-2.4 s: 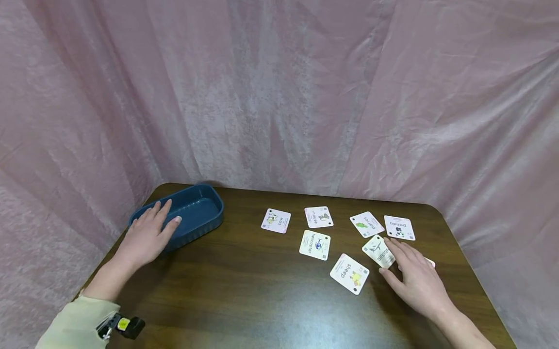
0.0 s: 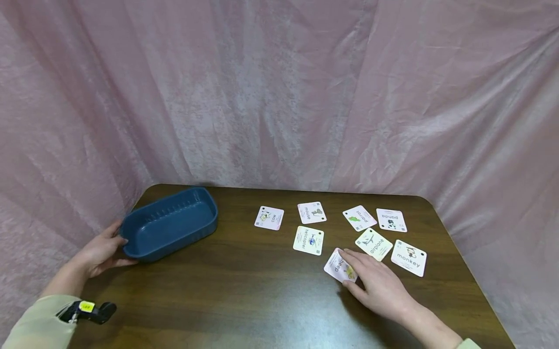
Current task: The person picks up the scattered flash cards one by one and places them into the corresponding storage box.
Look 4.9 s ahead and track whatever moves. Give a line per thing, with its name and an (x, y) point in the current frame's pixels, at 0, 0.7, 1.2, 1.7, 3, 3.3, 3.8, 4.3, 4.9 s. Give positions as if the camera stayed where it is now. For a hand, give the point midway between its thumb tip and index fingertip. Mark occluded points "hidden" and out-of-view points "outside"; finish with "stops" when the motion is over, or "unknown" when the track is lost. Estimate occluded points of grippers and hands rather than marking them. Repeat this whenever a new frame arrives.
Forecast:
blue plastic storage box: (169, 224) (179, 243) (190, 251) (210, 260) (238, 263) stops
left hand: (123, 228) (137, 239) (149, 243) (168, 245) (196, 246) stops
right hand: (339, 265) (354, 259) (369, 252) (380, 246) (410, 251) (412, 256) (414, 256) (413, 258) (420, 253)

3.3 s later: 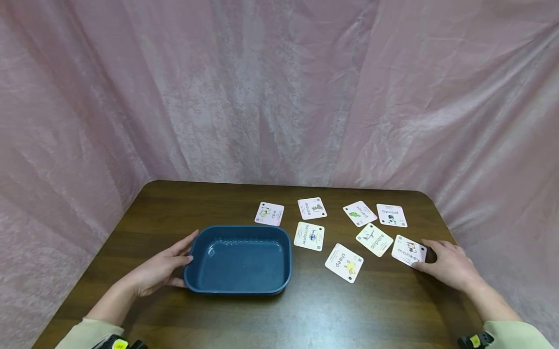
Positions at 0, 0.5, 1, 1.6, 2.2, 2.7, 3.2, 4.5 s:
monkey flash card: (409, 252) (409, 251) (409, 251) (411, 251) (411, 250) (410, 245) (396, 241) (362, 237)
right hand: (413, 251) (415, 251) (414, 254) (420, 248) (423, 244) (422, 239) (408, 233) (373, 226)

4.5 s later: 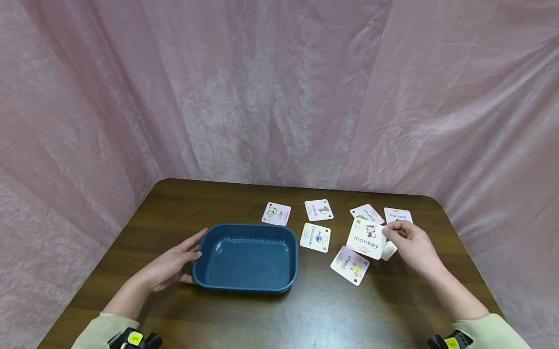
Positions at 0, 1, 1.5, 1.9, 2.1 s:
monkey flash card: (367, 238) (344, 236) (333, 233) (318, 231) (312, 230)
right hand: (379, 228) (357, 223) (345, 219) (329, 217) (322, 216)

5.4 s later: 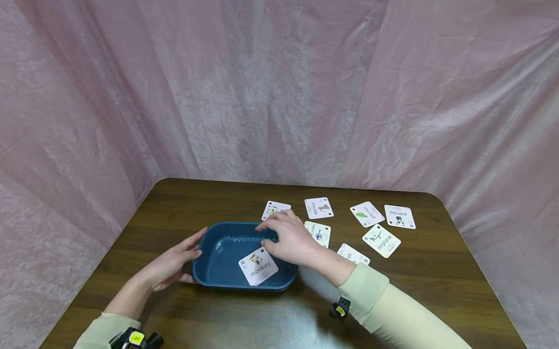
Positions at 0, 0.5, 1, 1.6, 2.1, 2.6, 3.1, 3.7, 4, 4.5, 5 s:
right hand: (257, 235) (267, 227) (276, 225) (298, 224) (318, 222) (336, 216) (353, 212) (364, 219) (376, 217) (392, 212) (403, 209)

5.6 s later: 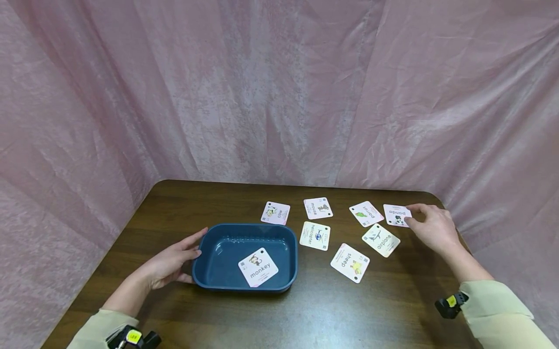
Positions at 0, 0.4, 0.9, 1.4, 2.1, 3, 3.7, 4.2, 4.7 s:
panda flash card: (398, 216) (398, 216) (398, 215) (398, 216) (400, 216) (413, 228) (420, 244) (419, 253) (414, 265)
right hand: (404, 212) (403, 215) (401, 222) (404, 227) (406, 230) (419, 244) (426, 261) (425, 274) (422, 290)

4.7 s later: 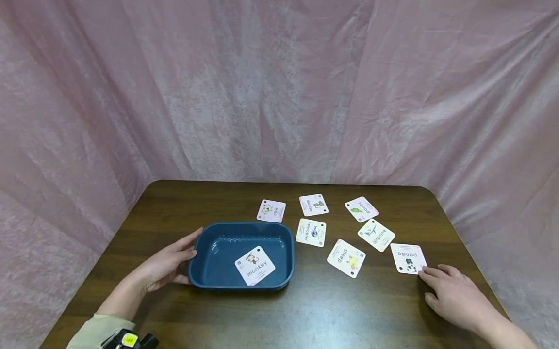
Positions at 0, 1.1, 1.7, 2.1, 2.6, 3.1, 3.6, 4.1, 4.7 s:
panda flash card: (409, 259) (405, 265) (404, 265) (405, 265) (405, 265) (405, 265) (405, 264) (404, 269) (404, 271)
right hand: (417, 283) (412, 270) (409, 266) (405, 262) (402, 261) (403, 261) (404, 260) (412, 256) (413, 255)

